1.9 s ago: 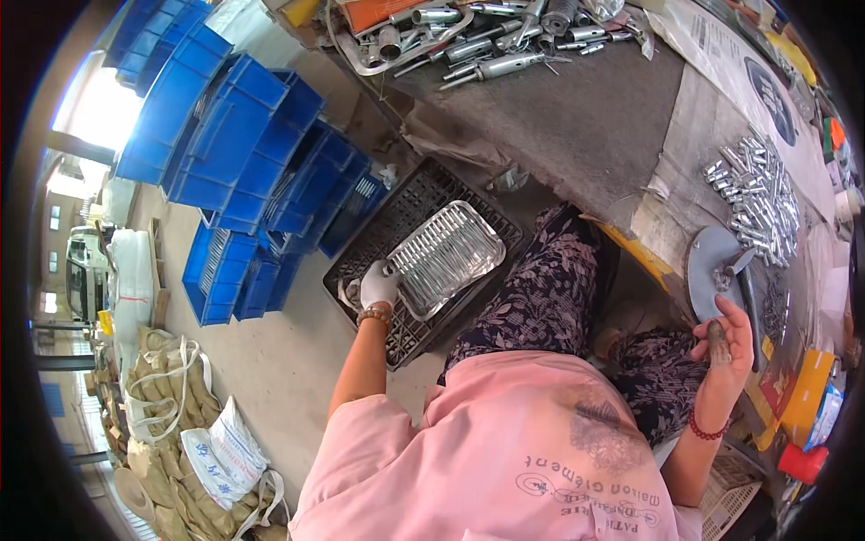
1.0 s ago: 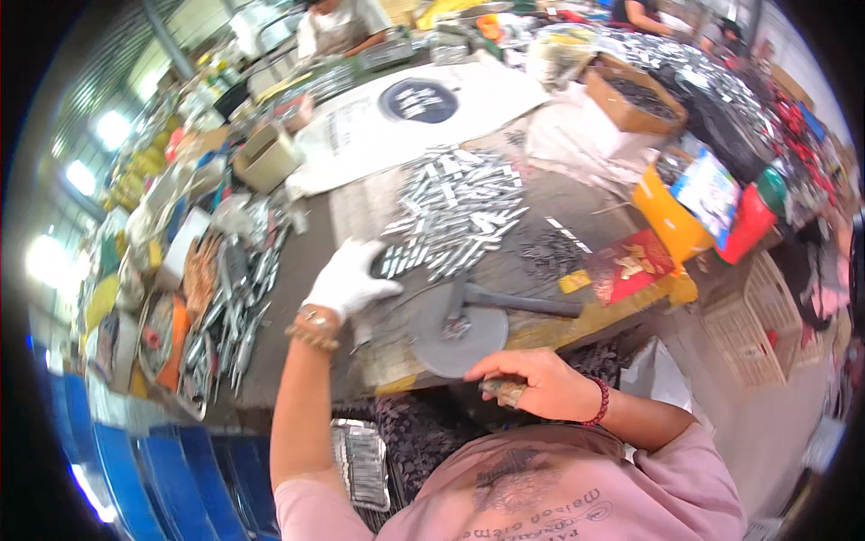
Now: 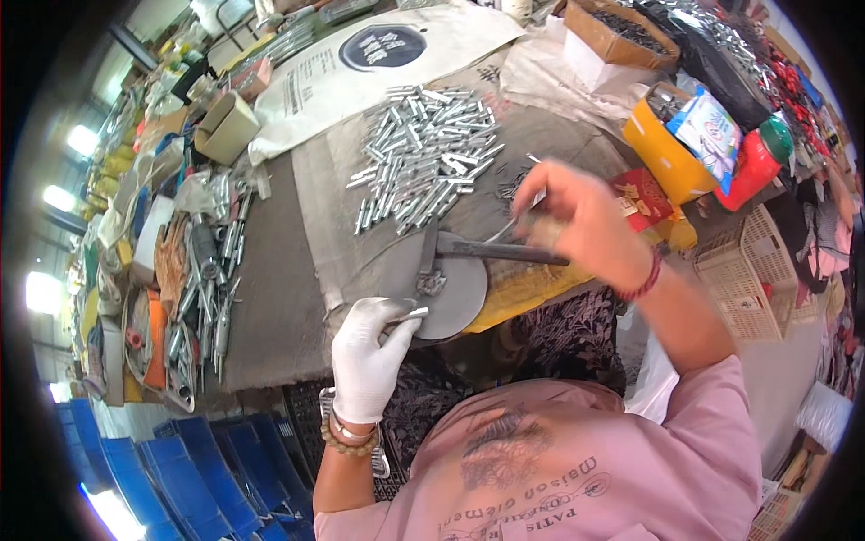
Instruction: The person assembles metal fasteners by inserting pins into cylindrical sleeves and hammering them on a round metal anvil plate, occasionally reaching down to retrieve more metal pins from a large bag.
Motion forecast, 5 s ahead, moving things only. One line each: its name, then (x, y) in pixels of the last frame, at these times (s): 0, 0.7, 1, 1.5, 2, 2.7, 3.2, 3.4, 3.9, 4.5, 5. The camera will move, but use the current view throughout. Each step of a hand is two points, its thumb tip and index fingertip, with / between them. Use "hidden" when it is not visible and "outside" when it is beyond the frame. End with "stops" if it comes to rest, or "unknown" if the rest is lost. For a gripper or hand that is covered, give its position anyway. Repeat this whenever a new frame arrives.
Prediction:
dark metal hammer: (480, 249) (480, 249) (480, 249) (480, 249) (480, 249) (480, 249) (480, 249) (471, 250) (460, 275) (472, 251) (472, 251)
thin metal rod: (511, 223) (443, 304) (442, 307) (460, 299) (462, 297) (461, 301) (460, 304) (465, 302) (459, 303) (456, 338) (453, 359)
left hand: (411, 322)/(407, 310) (413, 325)/(410, 313) (413, 325)/(410, 313) (417, 330)/(411, 319) (416, 327)/(413, 319) (422, 326)/(419, 316) (422, 326)/(415, 318) (420, 326)/(418, 313) (421, 325)/(416, 318) (415, 328)/(407, 311) (424, 349)/(399, 317)
right hand: (525, 236)/(521, 210) (479, 307)/(469, 299) (480, 308)/(467, 299) (527, 256)/(513, 246) (533, 230)/(527, 223) (467, 302)/(439, 300) (475, 282)/(453, 265) (511, 269)/(477, 243) (507, 293)/(464, 269) (484, 352)/(482, 339) (476, 393)/(462, 373)

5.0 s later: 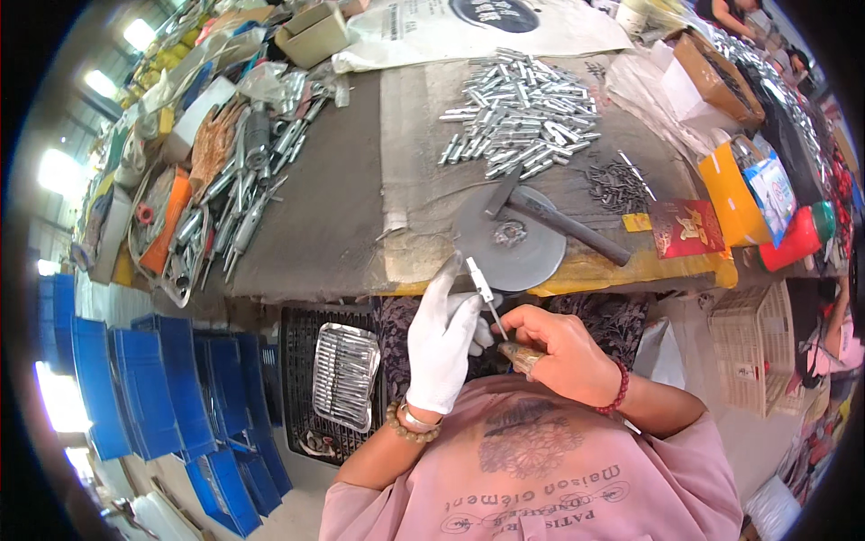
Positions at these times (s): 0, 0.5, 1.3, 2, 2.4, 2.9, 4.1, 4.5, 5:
silver cylindrical sleeve: (477, 276) (364, 326) hidden hidden hidden hidden hidden hidden hidden
thin metal rod: (497, 319) (399, 361) hidden hidden hidden hidden hidden hidden hidden
silver cylindrical sleeve: hidden hidden hidden hidden (430, 169) (485, 253) stops
thin metal rod: (637, 174) (637, 174) (637, 174) (637, 174) (634, 172) (627, 171) (516, 256) (512, 257) (523, 258)
left hand: (471, 301)/(452, 262) (377, 341)/(353, 325) (336, 342)/(322, 344) (431, 175)/(433, 131) (426, 178)/(425, 151) (471, 260)/(478, 239) (474, 265)/(477, 251) (472, 266)/(479, 251) (473, 272)/(478, 250)
right hand: (510, 361)/(501, 337) (573, 256)/(570, 214) (559, 264)/(568, 221) (543, 289)/(532, 255) (648, 183)/(648, 170) (644, 185)/(641, 173) (551, 272)/(551, 267) (538, 277)/(542, 271) (623, 224)/(619, 210)

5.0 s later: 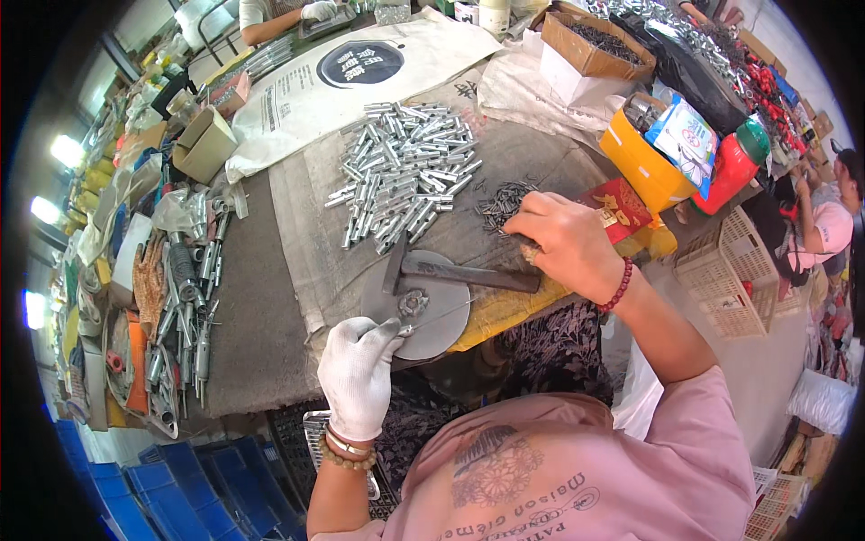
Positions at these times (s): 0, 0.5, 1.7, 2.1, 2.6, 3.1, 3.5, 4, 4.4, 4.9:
dark metal hammer: (457, 273) (457, 273) (457, 273) (457, 273) (457, 273) (444, 289) (439, 286) (454, 271) stops
silver cylindrical sleeve: (404, 330) (409, 325) (411, 325) (405, 330) (406, 326) (407, 323) (409, 326) (406, 332) (407, 341) (318, 415)
thin metal rod: (439, 315) (447, 310) hidden hidden hidden (441, 311) (438, 313) (438, 360) (433, 376) (359, 434)
left hand: (399, 344)/(394, 325) (399, 337)/(399, 322) (403, 338)/(398, 324) (403, 338)/(395, 326) (403, 331)/(395, 323) (398, 337)/(393, 326) (403, 340)/(396, 327) (389, 345)/(372, 316) (409, 366)/(374, 335) (331, 422)/(305, 413)
right hand: (528, 243)/(518, 233) (517, 239)/(512, 227) (433, 314)/(404, 296) (417, 335)/(390, 319) (425, 326)/(382, 308) (493, 304)/(448, 271) (489, 308)/(443, 284) (471, 381)/(459, 360) (461, 403)/(448, 384) (485, 309)/(457, 285)

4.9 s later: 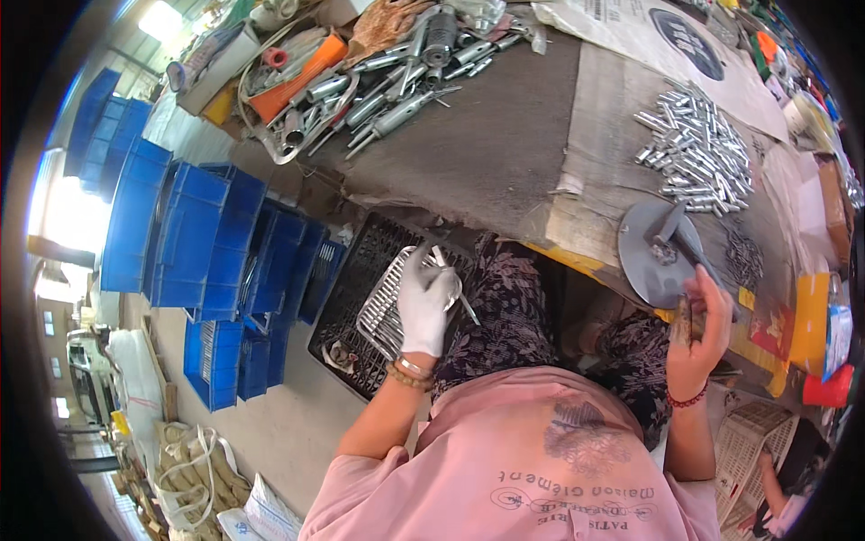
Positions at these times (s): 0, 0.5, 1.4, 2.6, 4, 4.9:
left hand: (448, 273)/(426, 246) (408, 274)/(393, 268) (581, 139)/(586, 112) (513, 170)/(512, 127) (513, 130)/(510, 110) (407, 75)/(379, 54)
right hand: (680, 305)/(688, 269) (670, 302)/(699, 270) (646, 313)/(667, 273) unknown

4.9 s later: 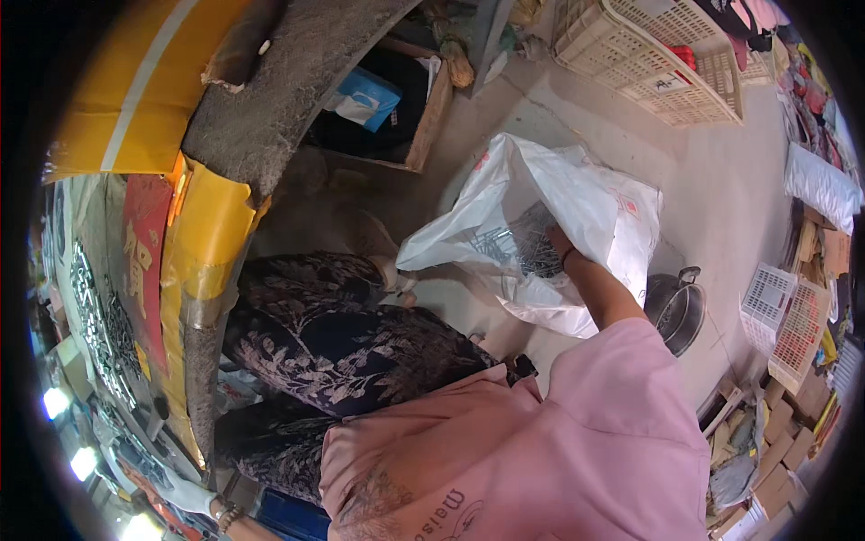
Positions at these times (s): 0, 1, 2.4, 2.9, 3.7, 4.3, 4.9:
bunch of thin metal rods: hidden hidden hidden (522, 251) (511, 222) (594, 185) (177, 127)
left hand: (158, 464)/(152, 472) (158, 463)/(152, 475) (159, 470)/(154, 479) (161, 463)/(155, 474) (164, 445)/(155, 451) (162, 449)/(152, 444) (170, 442)/(155, 439)
right hand: (551, 235)/(551, 231) (510, 251)/(502, 219) (500, 268)/(495, 246) (501, 262)/(502, 241) (498, 223)/(506, 196) (565, 174)/(545, 122) (140, 158)/(157, 117)

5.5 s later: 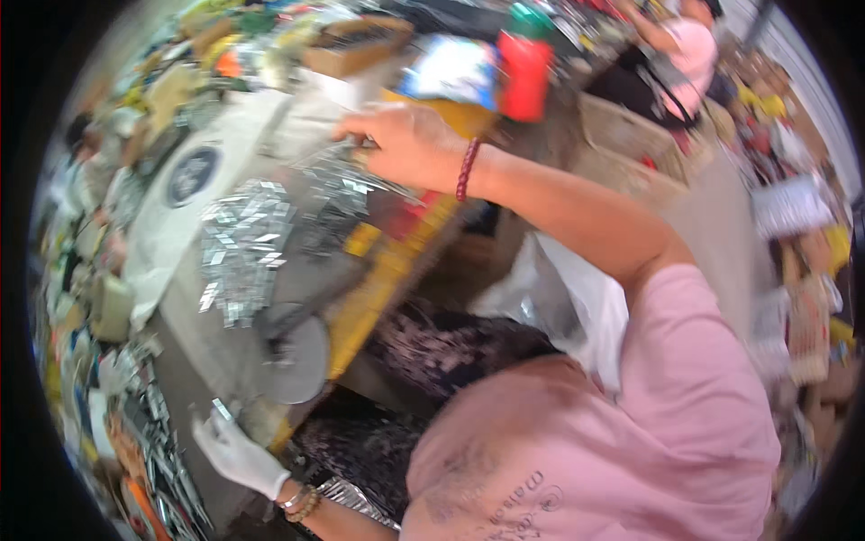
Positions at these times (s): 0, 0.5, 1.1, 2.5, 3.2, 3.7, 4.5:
silver cylindrical sleeve: (220, 408) (206, 419) hidden (184, 445) hidden hidden hidden
large white woven bag: (561, 304) (575, 318) (565, 328) stops
left hand: (213, 412)/(194, 407) (197, 416)/(179, 424) (165, 417)/(145, 421) (175, 443)/(153, 451) (165, 456)/(146, 461) (163, 457)/(143, 462) (162, 462)/(145, 469)
right hand: (359, 157)/(343, 137) (593, 348)/(595, 360) (593, 370)/(571, 385) (618, 271)/(611, 278) (539, 337)/(548, 305) (539, 342)/(540, 317) (542, 345)/(541, 307)

